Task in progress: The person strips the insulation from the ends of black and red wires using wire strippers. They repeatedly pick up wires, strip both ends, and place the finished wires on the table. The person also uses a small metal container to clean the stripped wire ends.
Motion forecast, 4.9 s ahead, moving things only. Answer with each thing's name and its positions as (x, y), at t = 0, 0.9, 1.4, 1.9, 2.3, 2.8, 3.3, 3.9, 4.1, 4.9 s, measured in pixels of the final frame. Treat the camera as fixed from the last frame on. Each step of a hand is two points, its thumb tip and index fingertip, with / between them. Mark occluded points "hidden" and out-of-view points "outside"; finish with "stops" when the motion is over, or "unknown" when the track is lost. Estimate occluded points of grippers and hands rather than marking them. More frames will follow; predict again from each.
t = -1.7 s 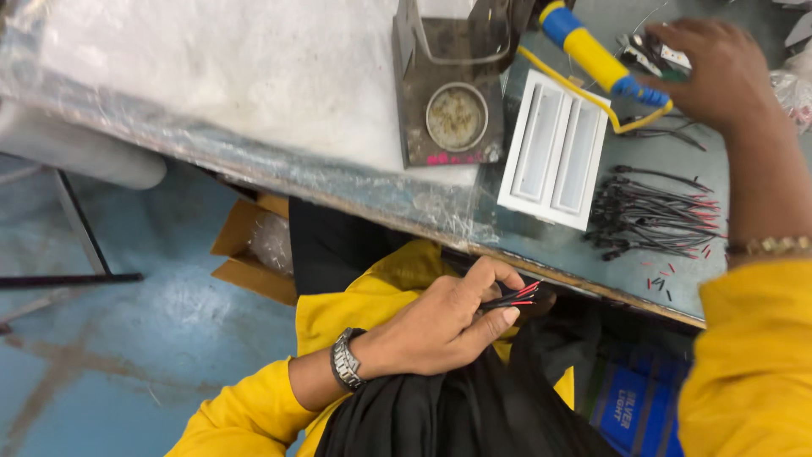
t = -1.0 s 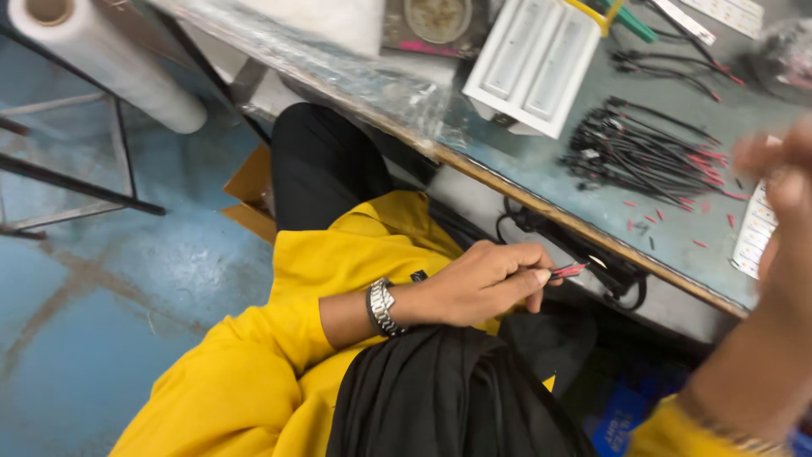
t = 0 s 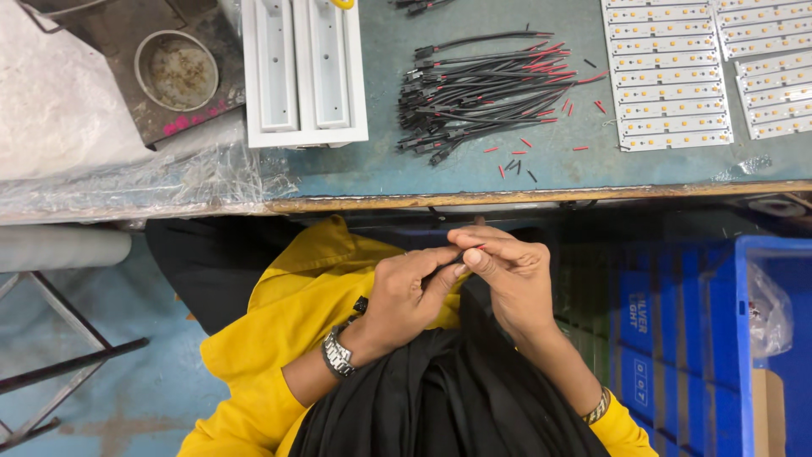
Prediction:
small bunch of black and red wires: (461, 256) (464, 261) (464, 270) (466, 276) (456, 260) (398, 284) (385, 254) (277, 224) (276, 224) (403, 231)
left hand: (460, 267)/(461, 251) (454, 271)/(465, 264) (451, 274)/(463, 289) (453, 277)/(462, 295) (445, 268)/(455, 278) (390, 302)/(401, 287) (371, 271)/(380, 257) (251, 237)/(282, 229) (255, 242)/(285, 228) (390, 254)/(399, 251)
right hand: (469, 259)/(463, 242) (476, 259)/(470, 233) (484, 262)/(480, 250) (479, 266)/(480, 256) (522, 224)/(520, 217) (374, 175)/(370, 167) (392, 257)/(381, 240) (288, 228)/(283, 223) (280, 230)/(277, 223) (425, 228)/(423, 221)

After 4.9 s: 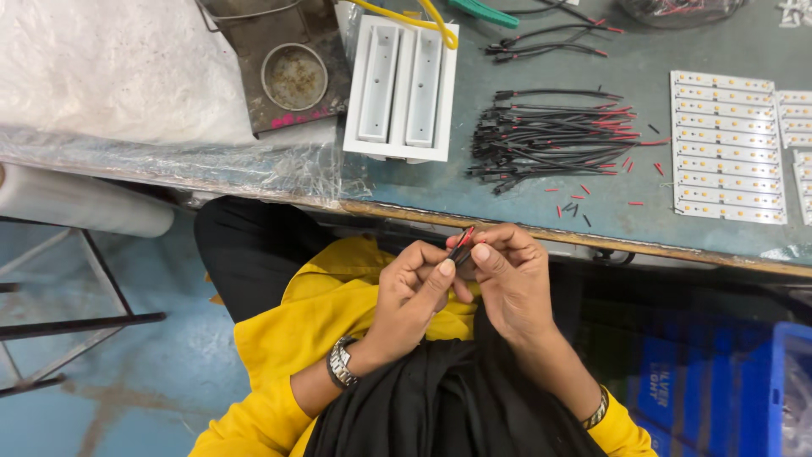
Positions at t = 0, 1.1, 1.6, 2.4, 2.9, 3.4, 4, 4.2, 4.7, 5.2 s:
small bunch of black and red wires: (461, 249) (415, 221) (352, 212) (259, 200) (254, 235) (387, 279) (416, 277) (419, 272) (417, 264) (419, 260)
small round metal tin: (294, 77) (294, 77) (294, 77) (301, 78) (312, 96) (445, 235) (454, 250) (452, 248) (447, 246) (445, 244)
left hand: (446, 267)/(453, 266) (396, 236)/(402, 238) unknown
right hand: (482, 250)/(481, 243) (633, 213)/(616, 222) (602, 227)/(593, 231) (314, 60)/(319, 37) (347, 77)/(350, 60) (474, 237)/(485, 226) (481, 261)/(492, 247) (478, 258)/(488, 246) (472, 258)/(482, 246) (469, 255)/(478, 244)

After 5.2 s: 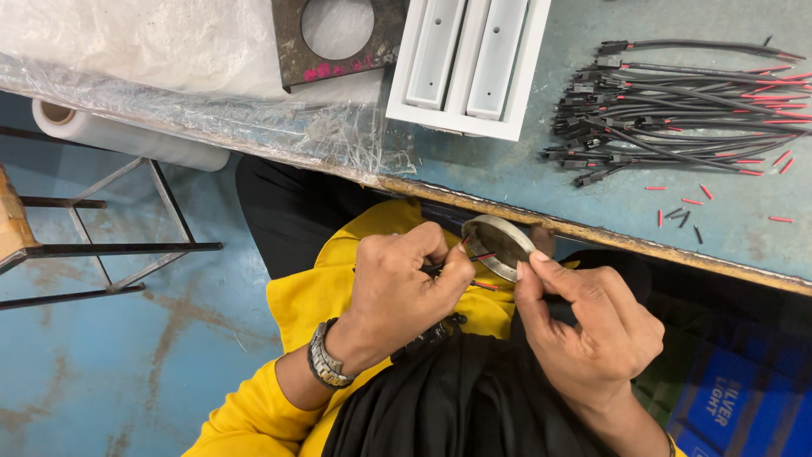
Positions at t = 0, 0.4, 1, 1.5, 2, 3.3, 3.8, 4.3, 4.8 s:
small bunch of black and red wires: (464, 263) (457, 261) (460, 267) (456, 275) (462, 281) (462, 278) (464, 287) (462, 289) (451, 272)
small round metal tin: (499, 248) (496, 245) (513, 238) (517, 246) (502, 257) (497, 259) (515, 251) (525, 250) (524, 257)
left hand: (462, 247)/(433, 269) (463, 246)/(433, 266) (459, 255)/(437, 273) (457, 271)/(441, 278) (460, 269)/(432, 284) (461, 269)/(433, 283) (461, 273)/(432, 290) (456, 278)/(426, 292) (450, 256)/(422, 274)
right hand: (528, 265)/(543, 256) (522, 263)/(538, 251) (541, 257)/(555, 247) (549, 265)/(565, 258) (533, 274)/(549, 271) (527, 277)/(542, 274) (547, 274)/(564, 265) (561, 271)/(583, 265) (558, 276)/(579, 267)

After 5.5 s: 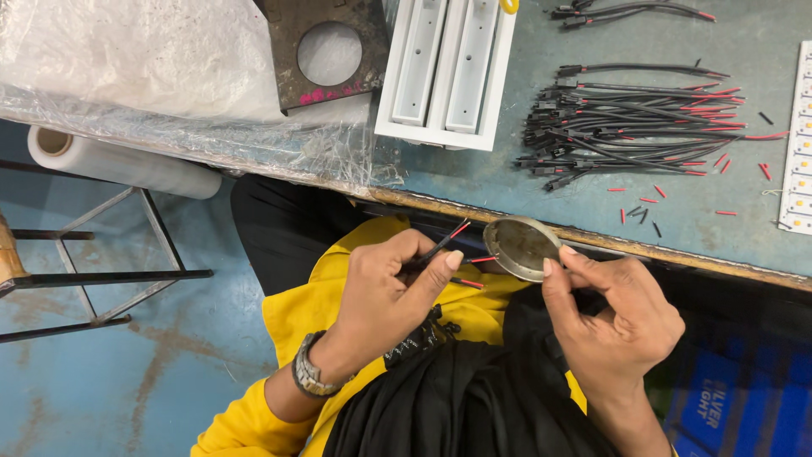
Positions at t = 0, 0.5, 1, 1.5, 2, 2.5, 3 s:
small bunch of black and red wires: (444, 258) (447, 274) (452, 283) (454, 283) (449, 281) (448, 277) (457, 292)
small round metal tin: (523, 249) (508, 253) (497, 255) (495, 255) (502, 252) stops
left hand: (455, 257)/(435, 270) (459, 272)/(435, 279) (464, 274)/(433, 288) (465, 269)/(437, 286) (460, 269)/(434, 281) (459, 274)/(443, 278) (470, 279)/(443, 296)
right hand: (553, 259)/(571, 249) (535, 264)/(551, 259) (525, 268)/(538, 260) (523, 266)/(536, 257) (528, 263)/(541, 254) (541, 259)/(556, 248) (535, 262)/(548, 251)

